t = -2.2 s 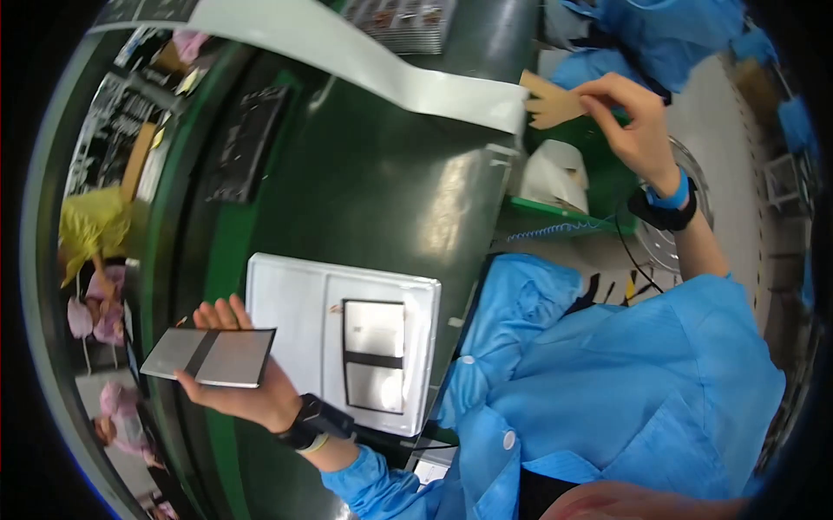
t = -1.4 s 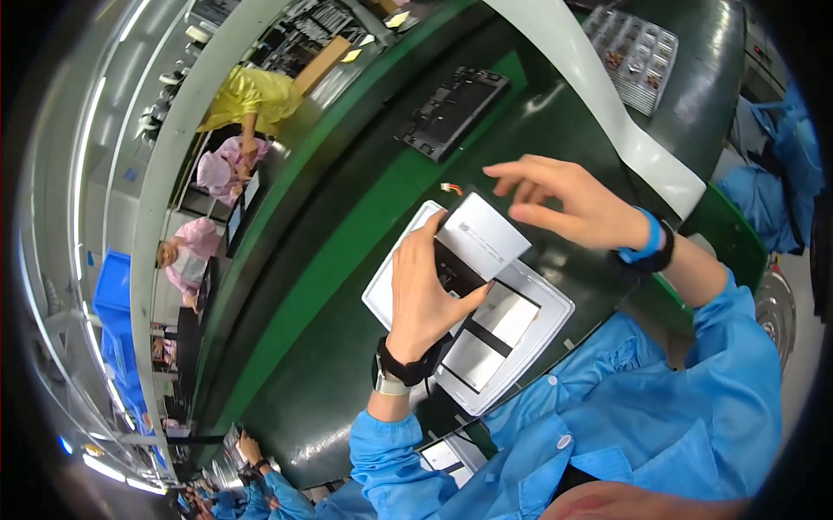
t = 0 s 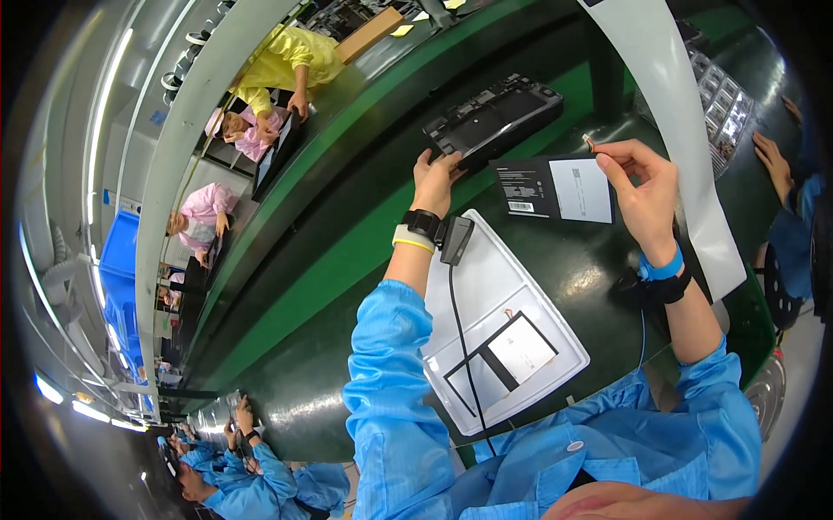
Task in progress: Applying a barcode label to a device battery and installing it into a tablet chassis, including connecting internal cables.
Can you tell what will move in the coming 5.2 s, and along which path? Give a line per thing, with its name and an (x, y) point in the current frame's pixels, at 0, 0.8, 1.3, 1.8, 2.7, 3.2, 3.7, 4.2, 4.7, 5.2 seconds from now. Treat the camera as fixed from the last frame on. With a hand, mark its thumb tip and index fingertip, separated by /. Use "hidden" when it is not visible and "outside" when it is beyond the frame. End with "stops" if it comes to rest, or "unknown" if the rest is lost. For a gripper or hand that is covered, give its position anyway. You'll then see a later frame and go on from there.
silver and black battery: (553, 188) (542, 189) (551, 191) (548, 194) (419, 172) (421, 197) (415, 201) (411, 206) stops
black tablet chassis: (495, 120) (435, 171) (439, 174) (434, 179) (421, 198) (417, 198) (418, 200) (412, 203) (410, 207) (405, 206)
left hand: (461, 157)/(426, 147) (428, 183)/(418, 182) (444, 171)/(433, 181) (429, 176)/(426, 186) (395, 200)/(399, 196) (403, 255)/(369, 193) (397, 252)/(375, 197) (394, 256)/(372, 200) (390, 259)/(372, 204) (396, 253)/(377, 209)
right hand: (601, 155)/(597, 150) (588, 157)/(584, 149) (596, 159)/(593, 151) (596, 162)/(592, 154) (445, 124)/(443, 119) (440, 153)/(441, 150) (436, 171)/(437, 157) (455, 214)/(430, 157) (458, 215)/(428, 162) (445, 220)/(430, 168)

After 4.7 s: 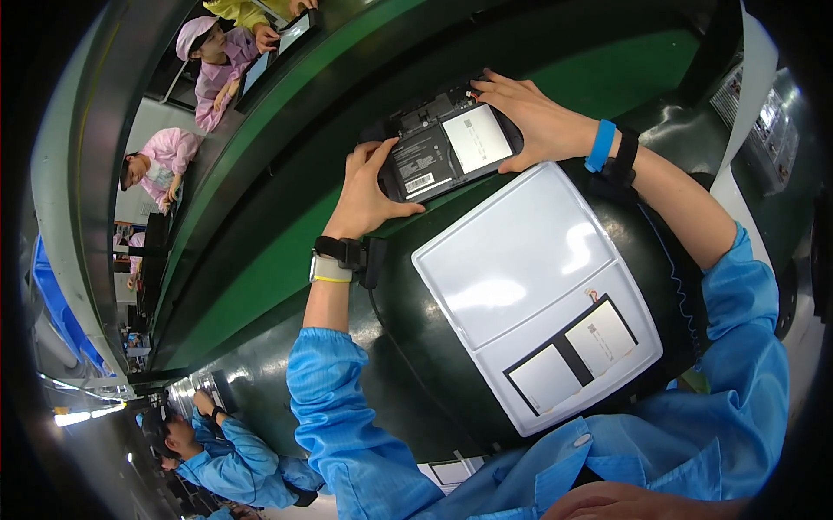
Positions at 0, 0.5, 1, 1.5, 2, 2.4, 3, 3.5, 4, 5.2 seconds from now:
silver and black battery: (450, 151) (445, 152) (443, 157) (421, 162) (409, 163) (407, 157) (406, 172) (400, 174) (404, 171) (377, 220)
black tablet chassis: (448, 146) (439, 144) (431, 139) (419, 136) (412, 138) (410, 136) (406, 157) (394, 161) (393, 164) (359, 205)
left hand: (415, 210)/(394, 137) (421, 203)/(397, 145) (444, 188)/(413, 139) (431, 190)/(407, 145) (428, 188)/(399, 139) (411, 194)/(387, 148) (408, 199)/(366, 157) (413, 200)/(357, 159) (387, 205)/(372, 173) (528, 381)/(517, 337)
right hand: (509, 163)/(478, 93) (495, 167)/(478, 101) (455, 182)/(440, 133) (439, 182)/(420, 142) (428, 188)/(406, 133) (427, 190)/(407, 136) (424, 200)/(412, 148) (444, 190)/(415, 159) (438, 198)/(411, 177) unknown

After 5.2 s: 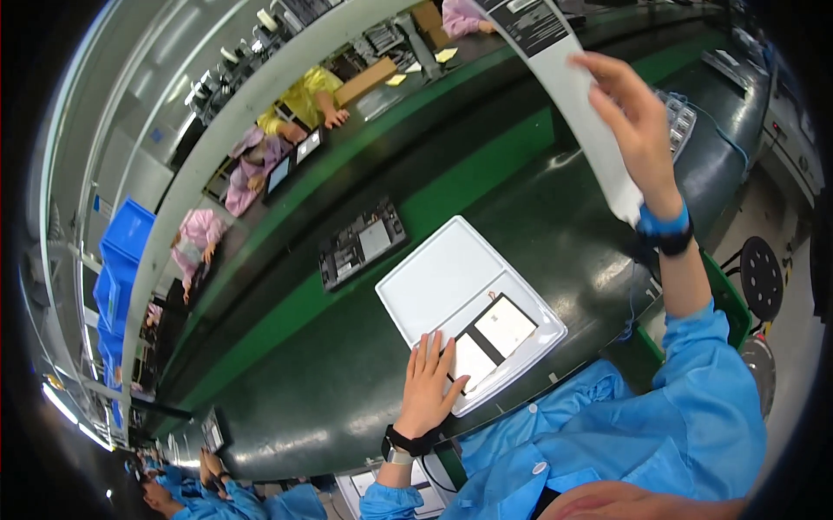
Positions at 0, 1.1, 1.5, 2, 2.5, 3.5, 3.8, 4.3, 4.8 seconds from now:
long white label backing strip: (588, 117) (666, 163) (611, 221) (542, 211) (573, 209) (588, 197) stops
black barcode label: (531, 23) (673, 83) (622, 162) (532, 182) (535, 183) (395, 340) (412, 342) (415, 343) (490, 334)
left hand: (466, 379)/(450, 341) (392, 11)/outside (416, 78)/(420, 47) (552, 249)/(543, 219) (551, 244)/(546, 216) (390, 314)/(371, 261) (411, 327)/(399, 263) (402, 336)/(394, 278) (461, 388)/(457, 369)
right hand: (591, 96)/(576, 65) (725, 135)/(720, 137) (668, 214)/(661, 204) (568, 245)/(565, 236) (571, 236)/(562, 226) (510, 311)/(491, 300) (438, 328)/(424, 319) (435, 329)/(440, 331) (510, 314)/(518, 312)

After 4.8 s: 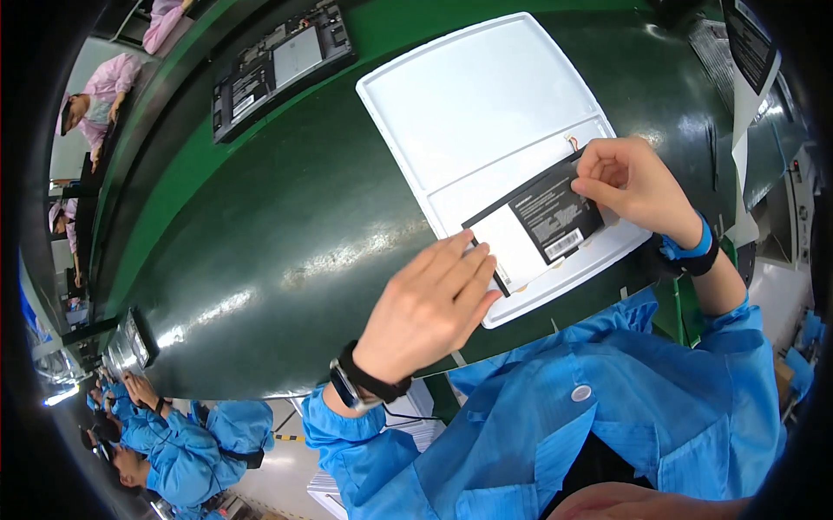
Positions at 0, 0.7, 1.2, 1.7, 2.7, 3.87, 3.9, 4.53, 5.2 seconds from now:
black barcode label: (556, 217) (528, 232) (526, 230) (527, 229) (524, 227) (521, 218) (522, 218) (542, 208) (543, 207)
left hand: (488, 293)/(489, 263) (490, 283)/(480, 260) (490, 279)/(479, 258) (487, 276)/(479, 255) (486, 276)/(478, 256) (500, 296)/(504, 253) (500, 296)/(504, 254) (528, 264)/(497, 171) (515, 297)/(504, 230)
right hand: (577, 189)/(589, 190) (548, 203)/(560, 204) (548, 203)/(558, 204) (549, 200)/(559, 201) (547, 201)/(559, 201) (545, 193)/(558, 192) (545, 193)/(558, 192) (557, 175)/(562, 172) (561, 180)/(572, 178)

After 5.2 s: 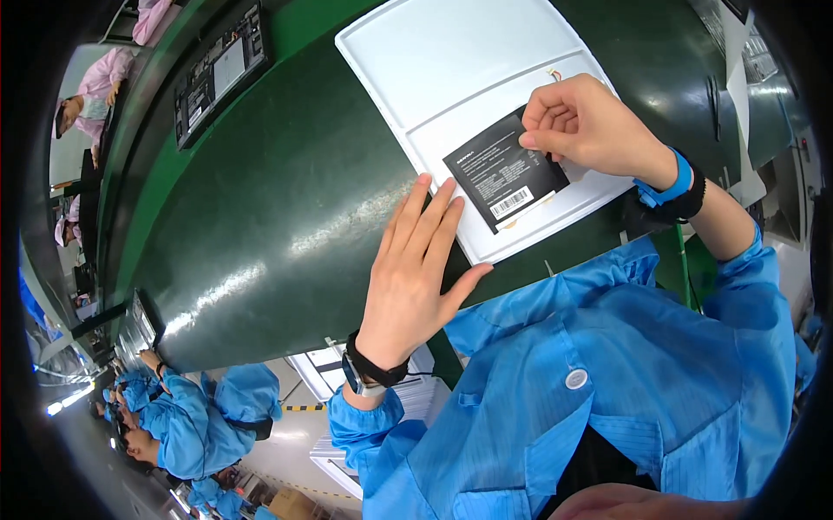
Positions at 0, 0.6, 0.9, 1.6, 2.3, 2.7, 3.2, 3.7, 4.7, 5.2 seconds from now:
black barcode label: (504, 174) (508, 175) (507, 176) (505, 174) (506, 173) (507, 167) (507, 167) (497, 162) (525, 165) (529, 174)
right hand: (523, 145)/(536, 143) (527, 145)/(541, 143) (528, 147)/(540, 146) (529, 144)/(539, 141) (528, 144)/(540, 143) (528, 142)/(542, 140) (515, 114)/(546, 118) (520, 279)/(479, 190) (557, 118)/(526, 107) (576, 133)/(548, 108)

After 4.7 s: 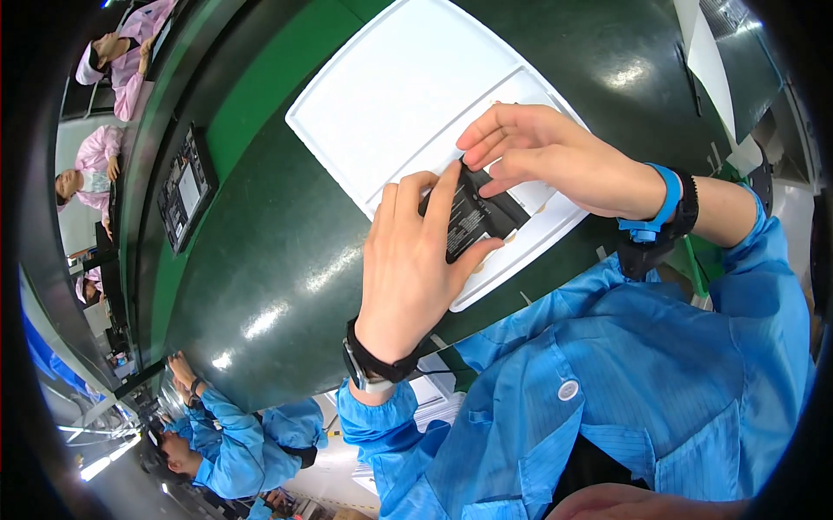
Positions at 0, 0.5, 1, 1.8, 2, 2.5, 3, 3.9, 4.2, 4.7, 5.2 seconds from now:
black barcode label: (471, 214) (479, 221) (479, 210) (471, 210) (472, 217) (487, 199) (478, 204) (479, 198) (483, 199) (482, 194) (485, 187)
left hand: (479, 240)/(453, 166) (464, 207)/(453, 160) (505, 247)/(486, 176) (478, 255)/(427, 171) (480, 249)/(433, 168) (476, 283)/(426, 223) (492, 291)/(444, 234) (492, 285)/(442, 223) (496, 286)/(462, 225) (500, 281)/(489, 239) (497, 267)/(492, 233)
right hand: (489, 164)/(464, 151) (517, 170)/(487, 146) (512, 172)/(489, 168) (500, 191)/(512, 190) (505, 206)/(512, 200) (516, 174)/(527, 179) (507, 184)/(516, 186) (509, 179)/(520, 180) (512, 177)/(522, 180) (512, 175)/(523, 174) (513, 156)/(545, 163)

